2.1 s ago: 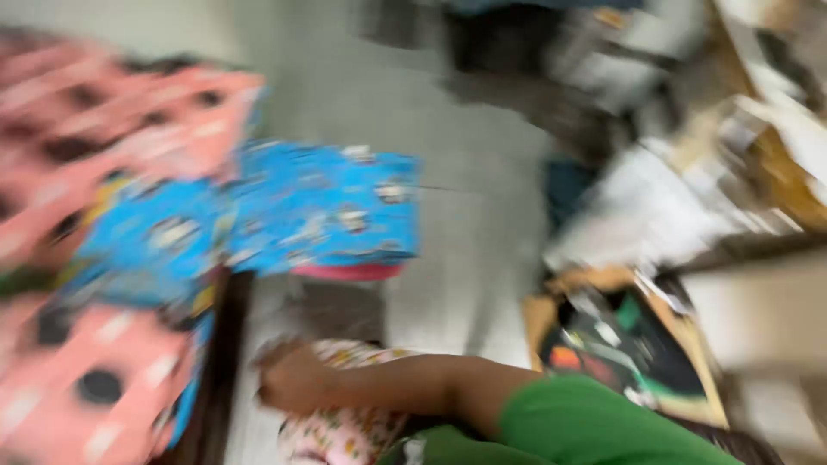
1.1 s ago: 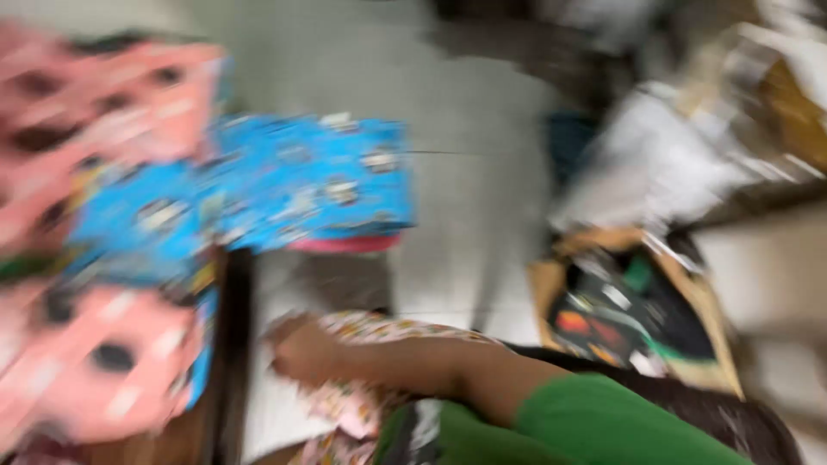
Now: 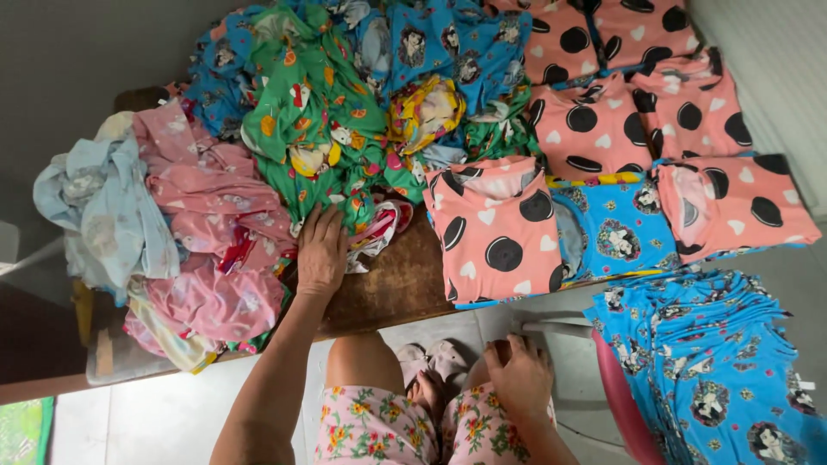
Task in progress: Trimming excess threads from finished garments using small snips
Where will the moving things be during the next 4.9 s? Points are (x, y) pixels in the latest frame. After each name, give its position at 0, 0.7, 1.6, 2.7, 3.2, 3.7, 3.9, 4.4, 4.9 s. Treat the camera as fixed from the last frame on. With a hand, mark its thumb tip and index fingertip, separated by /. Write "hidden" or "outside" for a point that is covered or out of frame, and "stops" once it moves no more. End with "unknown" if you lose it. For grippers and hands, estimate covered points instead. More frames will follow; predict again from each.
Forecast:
pink cookie-print shirt: hidden hidden hidden (366, 85) (357, 279) outside outside outside outside
bunch of yellow and blue garments: (424, 116) (430, 111) (276, 32) (275, 45) hidden hidden hidden hidden hidden
left hand: (343, 231)/(341, 213) (475, 128)/(465, 65) outside (331, 66)/(329, 85) unknown
right hand: (490, 350)/(510, 337) (501, 341)/(516, 329) (502, 337)/(516, 333) (505, 350)/(520, 345) (503, 400)/(526, 376) outside outside outside outside

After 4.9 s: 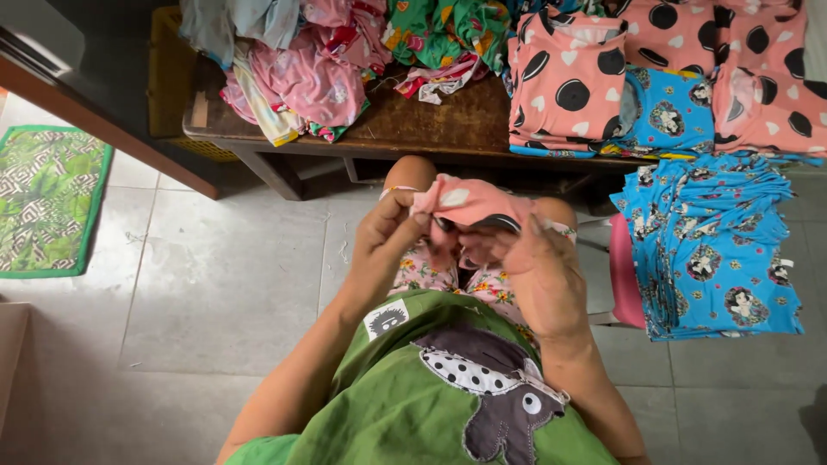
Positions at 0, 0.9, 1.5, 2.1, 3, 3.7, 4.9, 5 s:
pink cookie-print shirt: (468, 213) (440, 229) (436, 252) (428, 255) (449, 247) (398, 292) (424, 269) (424, 267)
left hand: (431, 217)/(437, 209) (388, 196)/(467, 222) (442, 249)/(456, 235) (388, 221)/(396, 234) (419, 290)/(425, 271) (413, 264)/(420, 264) (418, 253)/(420, 253) (418, 252)/(420, 253)
right hand: (534, 219)/(496, 201) (421, 268)/(429, 235) (456, 249)/(469, 241) (457, 244)/(465, 256) (491, 223)/(497, 227) (414, 283)/(415, 252) (458, 257)/(455, 259) (458, 257)/(455, 259)

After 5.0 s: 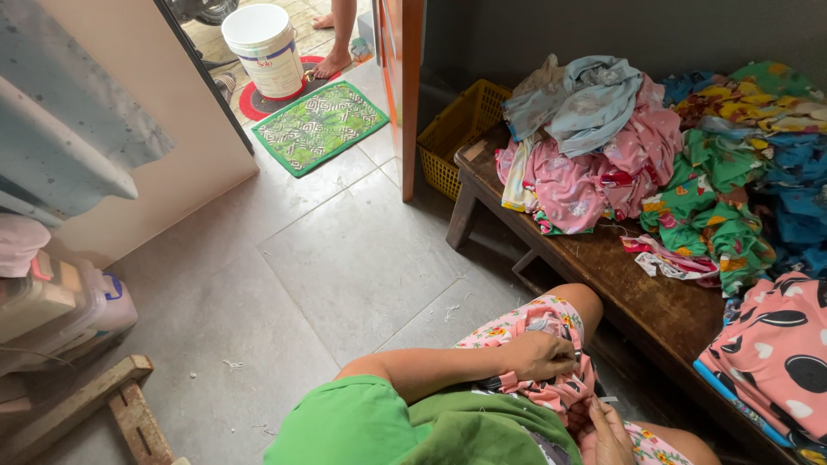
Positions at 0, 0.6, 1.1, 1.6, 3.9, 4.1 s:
pink cookie-print shirt: (553, 381) (556, 382) (552, 383) (555, 382) (531, 369) (531, 369)
right hand: (593, 401)/(587, 399) (591, 406)/(588, 403) (591, 408)/(587, 404) (591, 408)/(588, 407) (636, 383)/(636, 389) (647, 374)/(631, 371)

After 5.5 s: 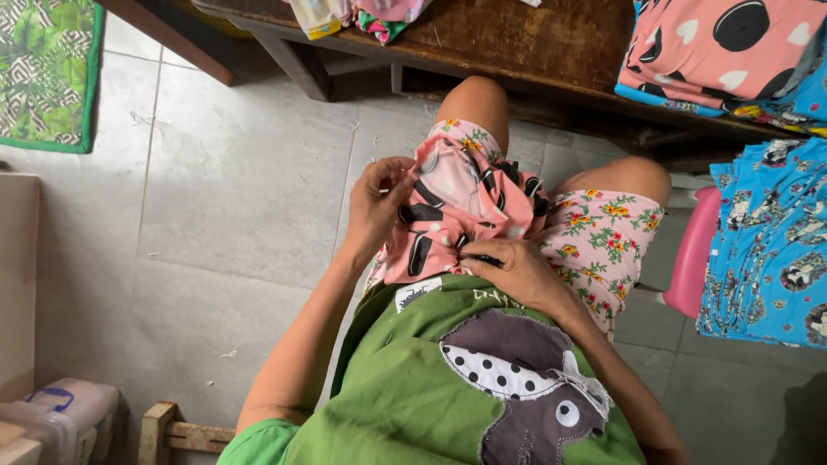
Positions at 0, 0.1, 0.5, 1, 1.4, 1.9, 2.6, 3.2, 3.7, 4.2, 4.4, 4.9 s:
pink cookie-print shirt: (459, 213) (461, 215) (467, 217) (472, 213) (469, 213) (473, 213) (473, 209) (487, 202) (481, 200) (477, 211) (476, 210) (470, 209)
small dark thread snips: (483, 258) (493, 256) (526, 206) (527, 225) (535, 238) (543, 222) (530, 246) (521, 247) (515, 219) (552, 222) (559, 206) (550, 203)
left hand: (414, 178)/(413, 163) (411, 184)/(413, 164) (473, 213)/(468, 195) (462, 209)/(463, 207) (432, 214)/(438, 219) (456, 205)/(454, 202) (437, 218)/(439, 216) (495, 247)/(502, 246) (512, 273)/(515, 270) (485, 197)/(480, 216) (482, 178)/(479, 189) (468, 181)/(458, 178)
right hand: (471, 265)/(465, 255) (472, 261)/(471, 250) (508, 214)/(508, 222) (504, 228)/(516, 230) (503, 242)/(513, 239) (526, 228)/(530, 229) (514, 254)/(514, 234) (512, 258)/(520, 239) (503, 223)/(525, 242) (510, 212)/(527, 234) (516, 205)/(531, 231) (503, 210)/(517, 244)

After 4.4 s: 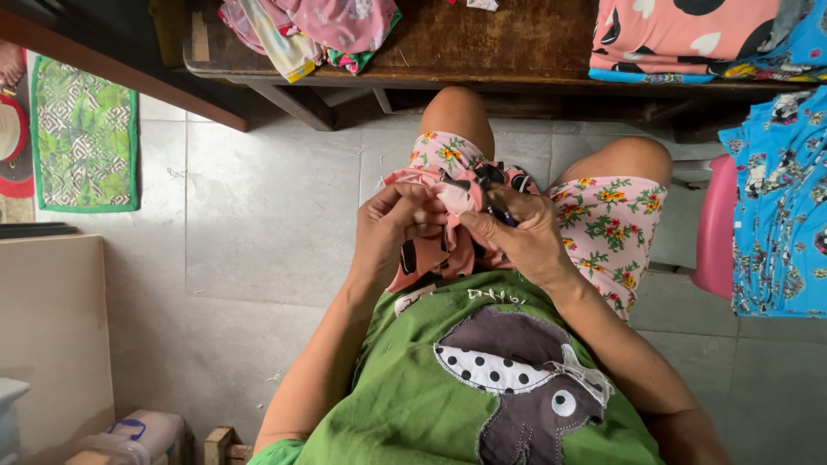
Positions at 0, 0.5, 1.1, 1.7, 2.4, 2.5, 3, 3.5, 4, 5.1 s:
pink cookie-print shirt: (450, 217) (438, 218) (430, 212) (438, 210) (440, 208) (440, 207) (438, 205) (438, 212) (439, 204) (432, 212)
small dark thread snips: (496, 207) (485, 205) (481, 194) (489, 195) (463, 240) (462, 237) (458, 226) (468, 222) (468, 224) (495, 205)
left hand: (427, 189)/(428, 199) (421, 193)/(413, 191) (395, 232)/(397, 223) (431, 225)/(429, 217) (428, 242)/(428, 238) (430, 245)/(429, 240) (433, 251)/(432, 245) (355, 253)/(358, 248) (429, 223)/(424, 217) (341, 249)/(344, 244)
right hand: (454, 212)/(475, 234) (440, 219)/(461, 249) (455, 210)/(462, 227) (463, 211)/(471, 225) (456, 250)/(467, 235) (451, 247)/(464, 231) (457, 239)/(467, 224) (460, 235)/(474, 225) (459, 236)/(472, 225) (462, 217)/(490, 219)

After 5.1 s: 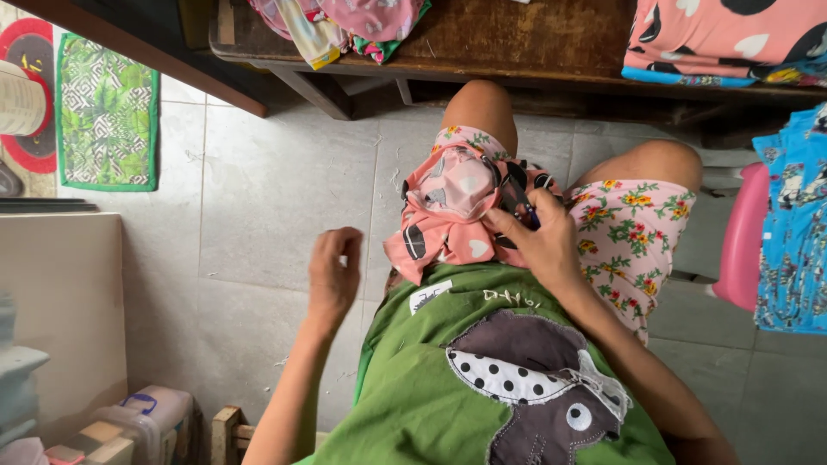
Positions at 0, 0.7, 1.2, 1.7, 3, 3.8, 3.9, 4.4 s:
pink cookie-print shirt: (455, 211) (460, 214) (472, 215) (474, 212) (482, 207) (464, 215) stops
small dark thread snips: (521, 207) (545, 185) (506, 210) (505, 214) (475, 229) (513, 210) (512, 210) (489, 224)
left hand: (360, 243)/(364, 238) (422, 173)/(426, 177) (456, 211)/(458, 209) (460, 220)/(458, 206) (434, 214)/(434, 217) (334, 196)/(325, 188) (356, 198)/(346, 174) (456, 191)/(449, 182)
right hand: (486, 217)/(514, 221) (510, 193)/(520, 190) (473, 217)/(480, 212) (468, 225)/(476, 222) (465, 238)/(476, 232) (479, 215)/(485, 200) (471, 215)/(477, 196) (478, 234)/(491, 232)

